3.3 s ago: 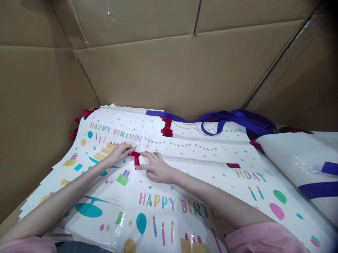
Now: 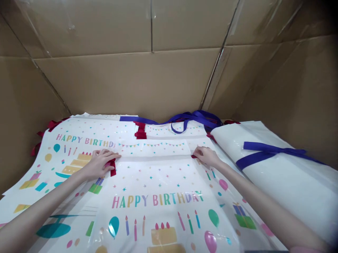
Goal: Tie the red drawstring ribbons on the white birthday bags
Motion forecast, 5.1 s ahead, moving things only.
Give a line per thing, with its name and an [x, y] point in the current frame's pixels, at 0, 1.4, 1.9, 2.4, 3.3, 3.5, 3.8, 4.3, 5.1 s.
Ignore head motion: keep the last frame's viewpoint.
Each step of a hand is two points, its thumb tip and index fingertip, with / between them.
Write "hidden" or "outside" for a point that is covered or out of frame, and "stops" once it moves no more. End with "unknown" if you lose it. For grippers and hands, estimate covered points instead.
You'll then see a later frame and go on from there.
thin metal threading rod: hidden hidden [201, 125] [176, 128] [172, 110] hidden hidden hidden hidden

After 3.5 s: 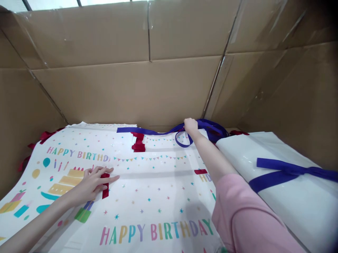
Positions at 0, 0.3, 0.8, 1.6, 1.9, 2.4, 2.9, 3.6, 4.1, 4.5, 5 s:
red drawstring ribbon: [106, 186] [106, 186] [105, 188] [103, 192] [103, 193] [102, 194] [102, 194] [100, 193] [99, 191] [98, 191] [96, 200]
left hand: [102, 181]/[119, 176] [102, 182]/[118, 176] [104, 181]/[118, 175] [106, 180]/[118, 176] [106, 180]/[118, 172] [106, 181]/[117, 170] [105, 181]/[117, 170] [107, 185]/[114, 163] [107, 187]/[114, 164] [109, 186]/[113, 165] [101, 170]/[105, 168]
right hand: [185, 126]/[186, 125] [183, 130]/[181, 131] [197, 162]/[197, 160] [200, 169]/[202, 166] [200, 171]/[205, 166] [205, 170]/[210, 166] [206, 170]/[210, 167] [168, 162]/[164, 162] [115, 183]/[104, 180] [117, 183]/[105, 180] [132, 166]/[124, 163]

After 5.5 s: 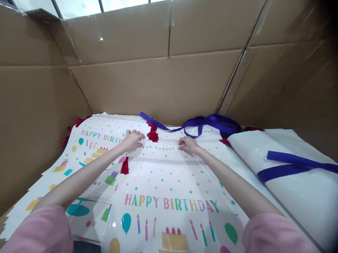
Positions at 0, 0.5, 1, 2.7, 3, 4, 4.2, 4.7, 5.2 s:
white birthday bag: [170, 205] [172, 206] [170, 211] [189, 237] [195, 216] [194, 182] [194, 182] [194, 178] [200, 182]
red drawstring ribbon: [125, 167] [125, 167] [125, 167] [137, 173] [148, 161] [155, 142] [154, 142] [155, 141] [155, 137]
left hand: [141, 143]/[143, 140] [138, 141]/[140, 144] [135, 150]/[136, 153] [149, 148]/[145, 145] [157, 142]/[156, 141] [166, 128]/[167, 128] [164, 128]/[165, 126] [164, 126]/[165, 125] [164, 148]/[165, 143]
right hand: [180, 148]/[180, 145] [183, 143]/[182, 146] [189, 153]/[188, 155] [225, 154]/[231, 155] [230, 146]/[234, 145] [217, 131]/[214, 128] [214, 130]/[212, 127] [213, 129]/[211, 125] [215, 163]/[215, 161]

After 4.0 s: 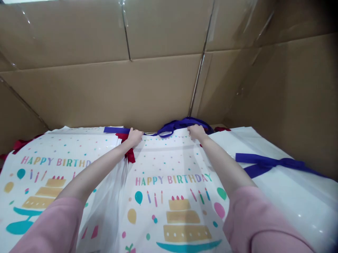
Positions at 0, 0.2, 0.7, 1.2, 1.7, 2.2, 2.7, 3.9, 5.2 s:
left hand: [141, 138]/[142, 137] [139, 138]/[141, 136] [139, 136]/[140, 134] [135, 165]/[137, 158] [123, 208]/[127, 188] [125, 208]/[128, 189] outside/[133, 201] outside outside/[64, 215]
right hand: [191, 134]/[188, 132] [189, 134]/[187, 131] [187, 133]/[186, 129] [191, 173]/[192, 169] [239, 239]/[232, 204] outside/[233, 208] outside/[233, 208] outside/[235, 213] unknown

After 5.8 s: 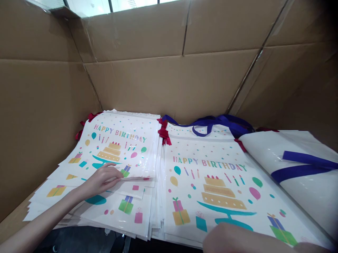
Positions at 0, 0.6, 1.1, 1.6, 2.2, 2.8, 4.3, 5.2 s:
white birthday bag: [114, 148] [115, 152] [127, 171] [132, 179] [136, 177] [137, 176] [137, 180] [139, 178]
red drawstring ribbon: hidden hidden [96, 129] [97, 138] stops
left hand: [119, 179]/[124, 180] [129, 180]/[123, 184] [166, 207]/[161, 207] [132, 135]/[134, 128] [123, 123]/[123, 123] [120, 127]/[123, 128] [116, 131]/[113, 129] [116, 127]/[115, 122]

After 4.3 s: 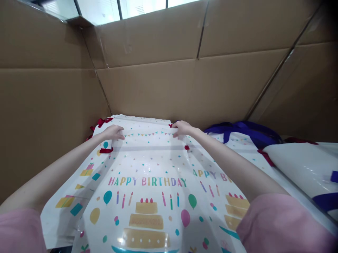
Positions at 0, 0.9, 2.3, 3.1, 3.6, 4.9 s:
left hand: [125, 138]/[122, 135] [125, 134]/[124, 128] [115, 152]/[112, 154] [115, 154]/[113, 155] [115, 152]/[114, 153] [112, 162]/[117, 160]
right hand: [174, 137]/[172, 131] [134, 153]/[129, 147] [135, 157]/[129, 149] [135, 156]/[129, 149] [130, 158]/[120, 151] [126, 158]/[117, 154]

